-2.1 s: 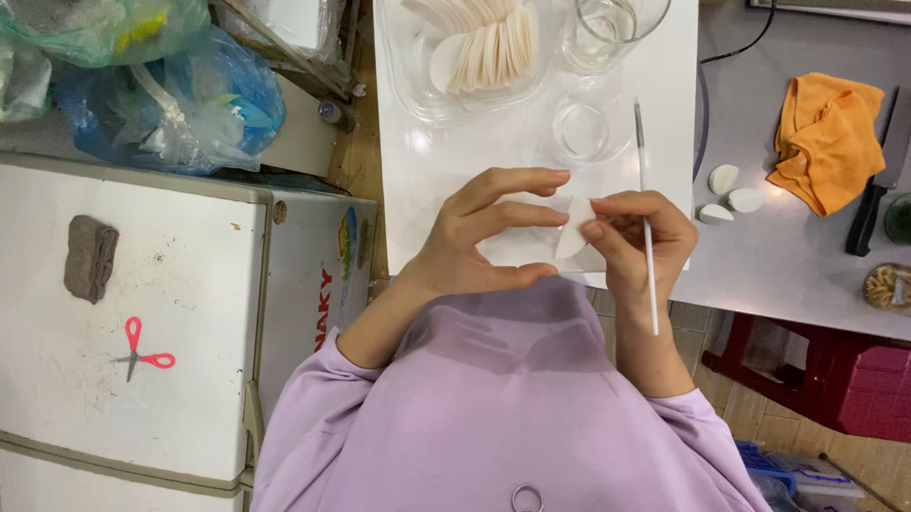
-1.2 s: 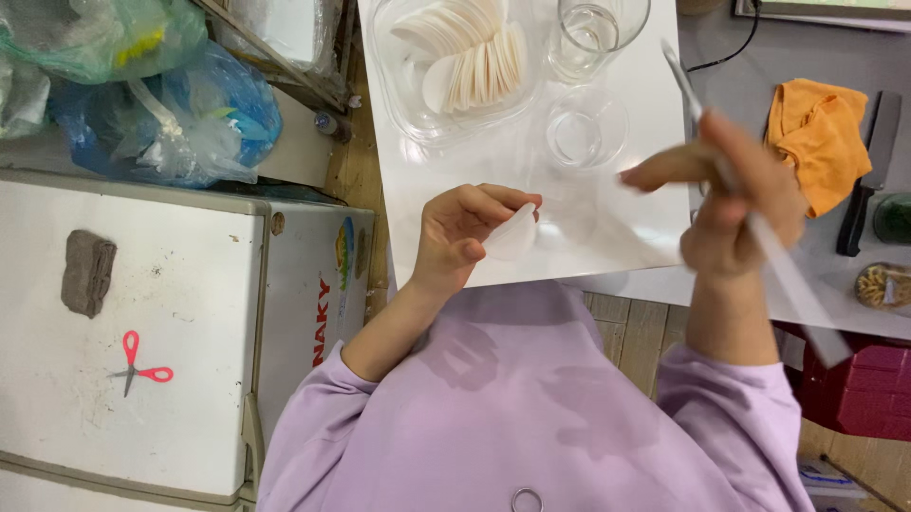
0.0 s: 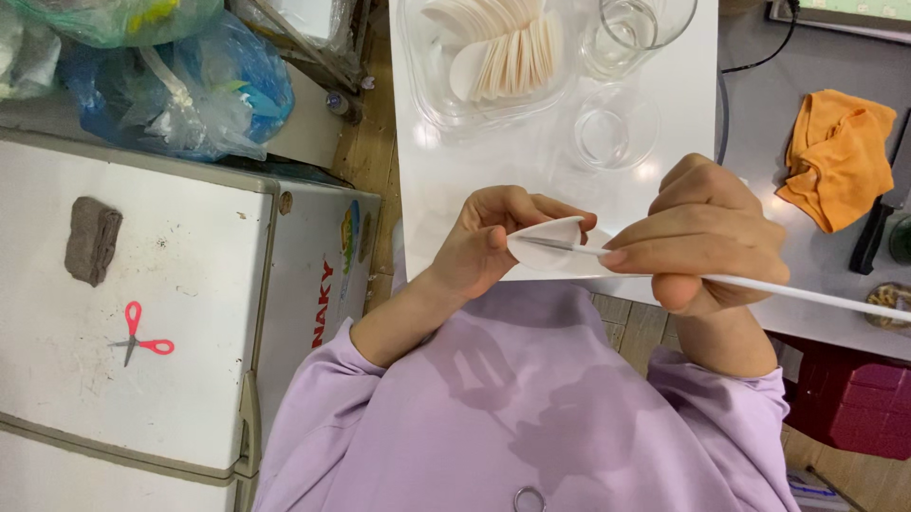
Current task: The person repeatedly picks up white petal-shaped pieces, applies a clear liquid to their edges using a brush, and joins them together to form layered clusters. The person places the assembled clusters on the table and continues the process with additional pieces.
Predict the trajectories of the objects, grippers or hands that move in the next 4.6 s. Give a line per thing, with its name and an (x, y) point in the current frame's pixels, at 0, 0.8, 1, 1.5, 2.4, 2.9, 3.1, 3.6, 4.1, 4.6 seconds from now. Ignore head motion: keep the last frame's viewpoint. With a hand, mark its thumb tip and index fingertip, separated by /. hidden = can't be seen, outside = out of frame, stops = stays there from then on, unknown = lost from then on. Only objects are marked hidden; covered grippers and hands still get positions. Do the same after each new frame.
thin white paintbrush: (719, 279) (649, 22) (717, 13) (708, 254) (606, 242) (605, 242) (602, 242) (597, 244) (591, 244) (586, 245)
white petal cluster: (545, 242) (536, 214) (502, 214) (510, 232) (557, 279) (552, 265) (548, 266) (542, 268) (537, 268) (530, 269)
left hand: (499, 235)/(536, 229) (537, 246)/(515, 180) (511, 244)/(501, 183) (507, 243)/(521, 203) (532, 305)/(522, 251) (452, 90)/(434, 70) (472, 84)/(448, 72) (489, 80)/(458, 72) (452, 57)/(442, 48) (449, 51)/(435, 47)
right hand: (656, 310)/(614, 252) (668, 6)/(653, 24) (700, 28)/(668, 40) (621, 240)/(603, 209) (577, 271)/(581, 262) (568, 258)/(574, 253) (564, 262)/(571, 257) (558, 265)/(564, 258) (551, 265)/(559, 261) (544, 264)/(552, 260)

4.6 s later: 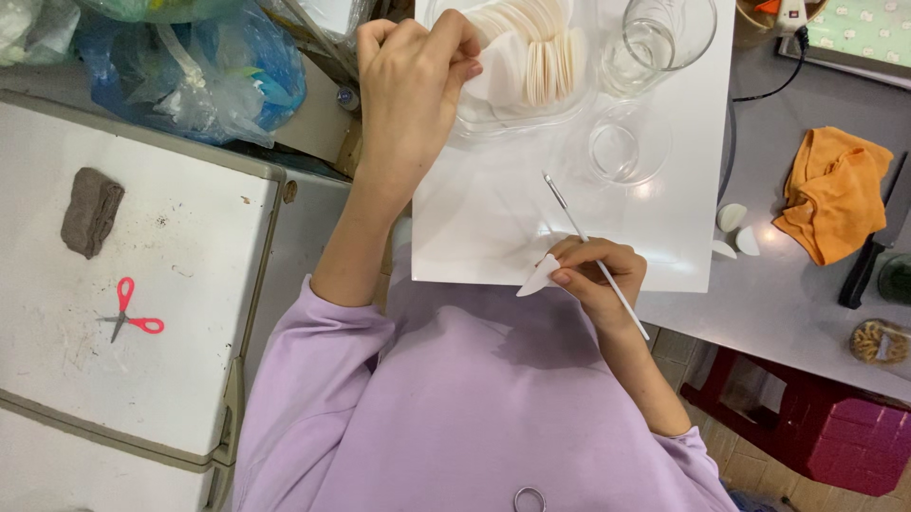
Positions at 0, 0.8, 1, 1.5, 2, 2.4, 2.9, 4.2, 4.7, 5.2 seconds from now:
thin white paintbrush: (595, 257) (629, 216) (622, 204) (615, 196) (613, 194) (612, 194) (622, 193) (585, 245) (571, 230) (591, 234)
white petal cluster: (538, 276) (551, 214) (546, 197) (546, 183) (545, 182) (545, 182) (554, 184) (522, 238) (528, 220) (527, 221)
white petal cluster: hidden hidden hidden hidden hidden hidden hidden hidden (467, 94) (472, 131)
white petal piece: (500, 68) (544, 166) (543, 175) (544, 177) (542, 178) (542, 178) (547, 183) hidden hidden hidden
left hand: (483, 55)/(471, 50) (524, 142)/(530, 121) (534, 157)/(541, 112) (531, 160)/(529, 111) (535, 162)/(532, 117) (535, 163)/(530, 123) (543, 172)/(530, 147) (492, 199)/(496, 179) (464, 95)/(481, 52) (468, 120)/(456, 105)
right hand: (552, 272)/(561, 269) (569, 215)/(584, 210) (565, 197)/(580, 190) (560, 185)/(573, 179) (558, 182)/(572, 177) (557, 182)/(570, 177) (565, 184)/(577, 180) (533, 229)/(546, 221) (527, 223)/(536, 214) (540, 224)/(551, 207)

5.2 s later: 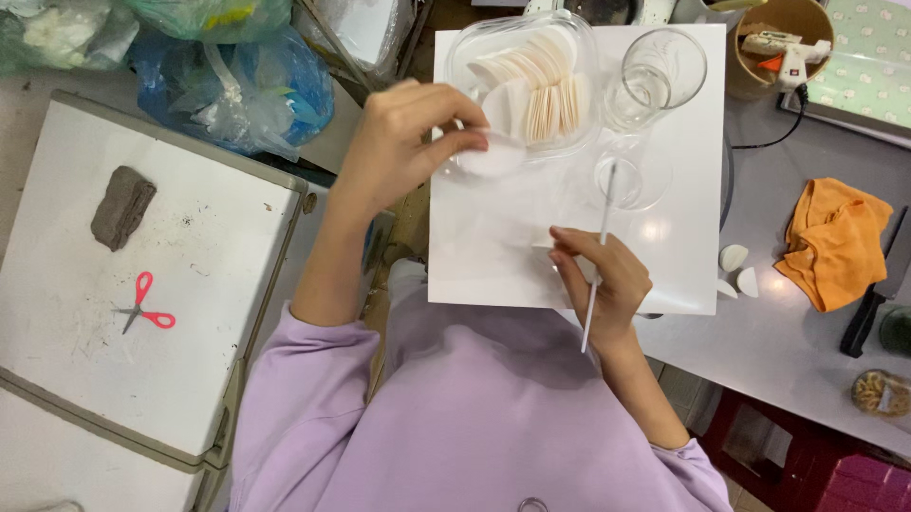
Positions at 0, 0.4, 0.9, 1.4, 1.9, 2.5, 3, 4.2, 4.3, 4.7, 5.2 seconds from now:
thin white paintbrush: (599, 257) (596, 241) (559, 244) (533, 260) (508, 284) (519, 292) (549, 310) (536, 306) (542, 312) (471, 406) (571, 394)
white petal cluster: (538, 242) (544, 239) (552, 235) (561, 231) (561, 231) (561, 231) (561, 231) (561, 231) (561, 231) (561, 231) hidden
white petal cluster: (491, 154) (532, 222) (510, 240) (499, 268) (465, 277) (476, 297) (509, 306) (459, 318) (471, 344) (462, 462) (551, 398)
left hand: (488, 144)/(478, 129) (522, 209)/(537, 177) (493, 226)/(513, 195) (457, 257)/(480, 243) (437, 273)/(446, 252) (481, 114)/(498, 71) (503, 112)/(506, 84) (433, 306)/(454, 292) (436, 341)/(455, 332) (417, 459)/(431, 434) (495, 454)/(494, 451)
right hand: (550, 245)/(562, 230) (553, 229)/(554, 218) (534, 256)/(533, 234) (536, 306)/(516, 283) (466, 300)/(484, 275) (479, 288)/(496, 287) (515, 296)/(527, 300) (490, 318)/(497, 303) (507, 338)/(505, 321) (494, 456)/(480, 442) (538, 394)/(544, 391)

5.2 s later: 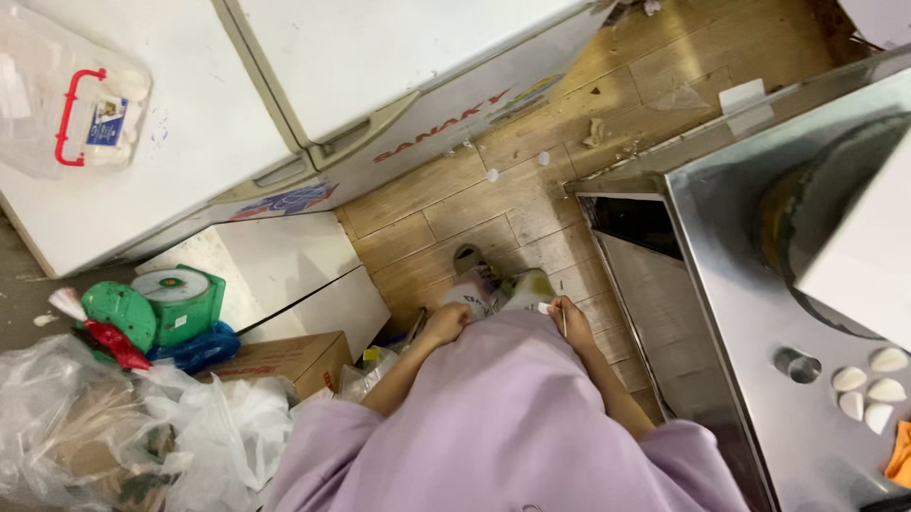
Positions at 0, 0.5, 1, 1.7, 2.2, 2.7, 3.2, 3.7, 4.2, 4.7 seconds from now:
thin white paintbrush: (564, 319) (530, 312) (521, 276) (542, 173) (548, 173) (533, 189) (538, 190) (568, 187) (570, 237) (736, 282)
white petal cluster: (544, 307) hidden hidden (524, 176) (527, 177) (511, 192) (516, 191) (553, 190) (554, 234) (693, 258)
white petal piece: (492, 175) (492, 175) (492, 175) (478, 169) (472, 167) (487, 161) (503, 156) (524, 128) (532, 156) (836, 135)
white petal piece: (542, 158) (542, 158) (542, 158) (542, 158) (542, 158) (501, 119) (516, 128) (562, 105) (573, 136) outside
left hand: (488, 306)/(486, 303) (470, 327)/(478, 339) (469, 185)/(466, 181) (453, 197)/(458, 188) (468, 197)/(472, 178) (489, 177)/(499, 159) (495, 182)/(497, 160) (504, 155)/(489, 140) (506, 181)/(499, 161) (697, 189)/(725, 147)
right hand: (538, 297)/(542, 299) (510, 305)/(514, 300) (527, 260)/(519, 267) (526, 176)/(530, 174) (530, 176)/(533, 175) (514, 194)/(518, 191) (520, 193)/(524, 190) (550, 181)/(552, 180) (553, 227)/(555, 226) (705, 256)/(705, 258)

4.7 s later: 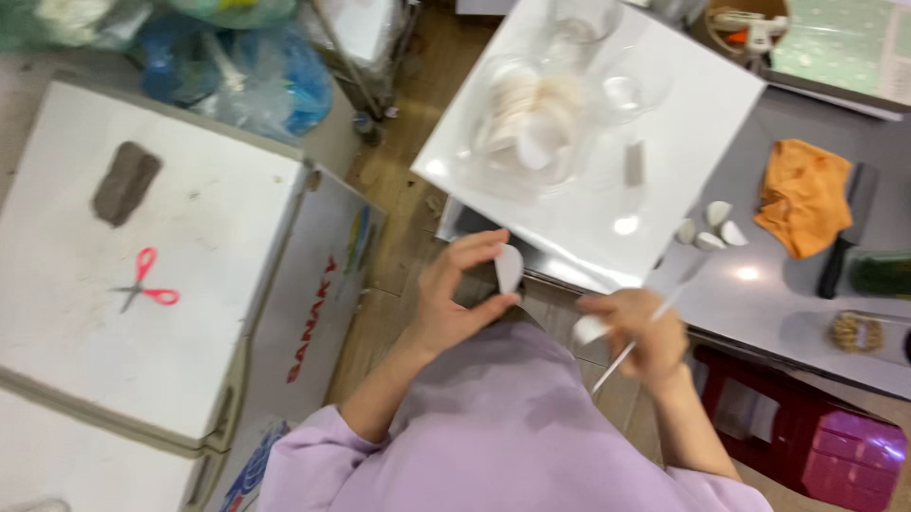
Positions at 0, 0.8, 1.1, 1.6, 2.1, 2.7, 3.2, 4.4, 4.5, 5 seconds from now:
thin white paintbrush: (648, 327) (654, 306) (737, 300) (678, 285) (683, 289) (710, 273) (732, 286) (821, 192) (860, 213) (835, 48)
white petal cluster: (591, 329) (612, 296) (712, 273) (646, 246) (644, 227) (641, 238) (627, 218) (562, 144) stops
white petal piece: (508, 269) (616, 123) stops
white petal piece: (508, 269) (616, 123) stops
left hand: (521, 289)/(509, 244) (455, 199)/(427, 170) (448, 270)/(439, 266) (595, 230)/(611, 199) (621, 224)/(607, 227) (620, 255)/(664, 198) (597, 221)/(637, 179) (527, 144)/(563, 132) (529, 144)/(564, 134) (527, 142)/(561, 140)
right hand: (599, 320)/(603, 318) (624, 300)/(627, 293) (718, 277)/(723, 278) (649, 250)/(663, 244) (660, 241)/(671, 237) (656, 245)/(666, 238) (603, 238)/(639, 248) (766, 153)/(775, 171) (803, 152)/(806, 166) (824, 36)/(820, 52)

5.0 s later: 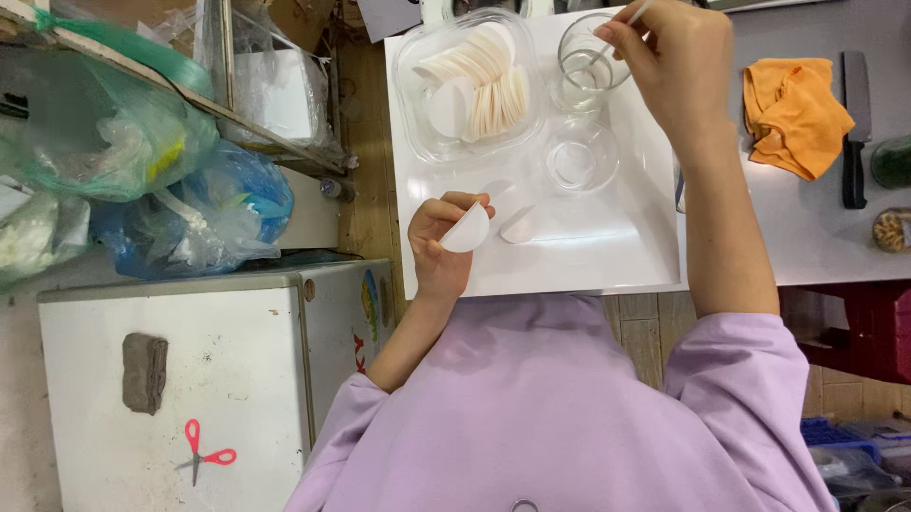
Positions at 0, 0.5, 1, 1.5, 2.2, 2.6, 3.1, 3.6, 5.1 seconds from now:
thin white paintbrush: (629, 23) (702, 296) (725, 276) (686, 48) (675, 259) (647, 286) (628, 260) (665, 231) (650, 248)
white petal cluster: (518, 225) (518, 225) (518, 225) (518, 225) (518, 225) (518, 225) (518, 225) (518, 225) (557, 243)
white petal cluster: (465, 229) (536, 252) (539, 258) (510, 218) hidden hidden (580, 288) (625, 235) (610, 257)
left hand: (432, 246)/(464, 219) (487, 251)/(530, 241) (494, 255)/(534, 248) (511, 246)/(470, 184) (497, 242)/(521, 212) (497, 247)/(514, 217) (560, 309)/(558, 273) (499, 227)/(492, 217) (538, 275)/(543, 245)
right hand: (614, 19)/(621, 31) (681, 318)/(635, 282) (676, 280)/(652, 250) (646, 73)/(644, 80) (596, 246)/(589, 226) (597, 272)/(584, 260) (606, 287)/(601, 272) (641, 235)/(643, 234) (624, 254)/(627, 254)

